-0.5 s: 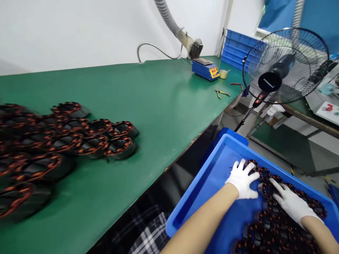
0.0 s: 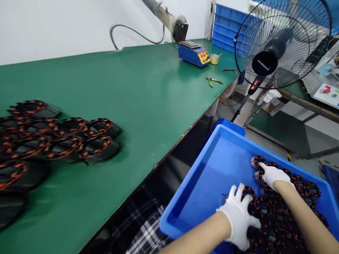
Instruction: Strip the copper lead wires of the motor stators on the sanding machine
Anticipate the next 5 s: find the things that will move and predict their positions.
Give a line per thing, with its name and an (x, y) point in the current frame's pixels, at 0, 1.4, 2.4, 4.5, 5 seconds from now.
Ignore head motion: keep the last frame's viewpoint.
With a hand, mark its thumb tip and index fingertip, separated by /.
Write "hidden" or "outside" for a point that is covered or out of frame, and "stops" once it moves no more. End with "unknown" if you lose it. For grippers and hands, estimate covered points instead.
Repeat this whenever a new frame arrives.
bunch of copper-wound stators: (249, 210) (25, 222) (42, 173) hidden hidden
bunch of copper-wound stators: (263, 174) (163, 157) hidden hidden hidden
bunch of copper-wound stators: hidden hidden (256, 206) (45, 226) outside
bunch of copper-wound stators: hidden hidden (287, 214) (97, 145) (108, 129)
left hand: outside/(261, 221) outside/(44, 207) outside/(263, 220) outside outside/(17, 216)
right hand: (261, 173)/(262, 168) (186, 152)/(171, 151) (287, 217)/(281, 198) (54, 153)/(64, 139) unknown

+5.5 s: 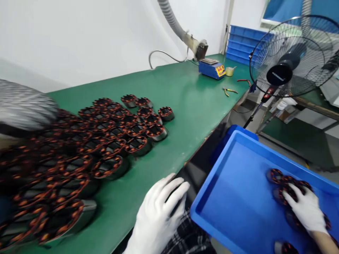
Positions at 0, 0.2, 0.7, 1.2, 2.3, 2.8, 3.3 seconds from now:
bunch of copper-wound stators: (275, 178) (275, 178) (236, 176) (235, 179) (113, 192) (114, 182) (114, 182)
bunch of copper-wound stators: (294, 196) (265, 192) (258, 193) (259, 194) (229, 154) (168, 130) (168, 130)
bunch of copper-wound stators: hidden outside outside outside hidden hidden (287, 236)
left hand: (180, 196)/(188, 186) (224, 206)/(229, 195) (249, 197)/(249, 178) (237, 194)/(240, 183) (94, 197)/(117, 171) (158, 193)/(162, 176) (238, 238)/(231, 218)
right hand: (286, 188)/(286, 183) (259, 187)/(260, 178) (300, 209)/(304, 199) (260, 210)/(255, 196) (222, 145)/(221, 142) (179, 125)/(179, 113) (305, 246)/(293, 238)

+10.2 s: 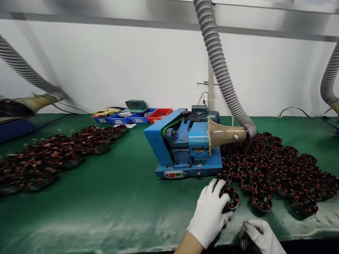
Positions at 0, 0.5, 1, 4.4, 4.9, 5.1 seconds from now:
black copper-wound stator: (229, 199) (197, 203) (202, 204) (203, 178) (205, 183) (202, 180)
left hand: (229, 217)/(228, 202) (201, 221)/(190, 194) (204, 214)/(202, 194) unknown
right hand: (246, 221)/(243, 243) (224, 201)/(219, 200) (213, 193)/(218, 202) (207, 162)/(210, 167) (209, 165)/(208, 170) (206, 169)/(210, 160)

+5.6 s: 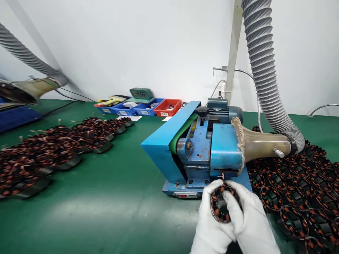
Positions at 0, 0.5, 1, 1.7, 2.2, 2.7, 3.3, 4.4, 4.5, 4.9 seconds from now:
black copper-wound stator: (225, 203) (225, 192) (225, 191) (224, 196) (232, 233) outside outside (227, 209) (225, 201) (226, 190)
left hand: (219, 179)/(224, 188) (236, 194)/(221, 182) (243, 193)/(222, 175) (215, 176)/(219, 185) (225, 205)/(227, 206) unknown
right hand: (230, 193)/(223, 186) (230, 186)/(221, 184) (229, 178)/(221, 177) (229, 187)/(221, 184) (231, 215)/(226, 203) (239, 243)/(225, 212) (271, 210)/(262, 218) (229, 196)/(221, 187) (228, 191)/(220, 184) (227, 184)/(220, 183)

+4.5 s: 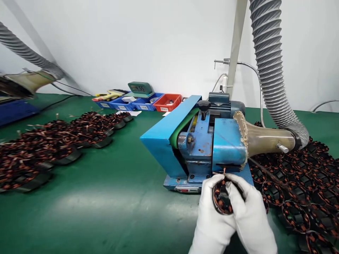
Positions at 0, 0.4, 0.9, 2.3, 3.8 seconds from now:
black copper-wound stator: (227, 196) (228, 186) (228, 187) outside (231, 198)
left hand: (238, 204)/(224, 182) (241, 197)/(224, 176) (239, 194)/(224, 174) (237, 226)/(239, 220) (244, 208)/(227, 179)
right hand: (231, 186)/(222, 179) (230, 180)/(222, 178) (230, 176)/(222, 173) (287, 203)/(282, 198) (231, 188)/(226, 180)

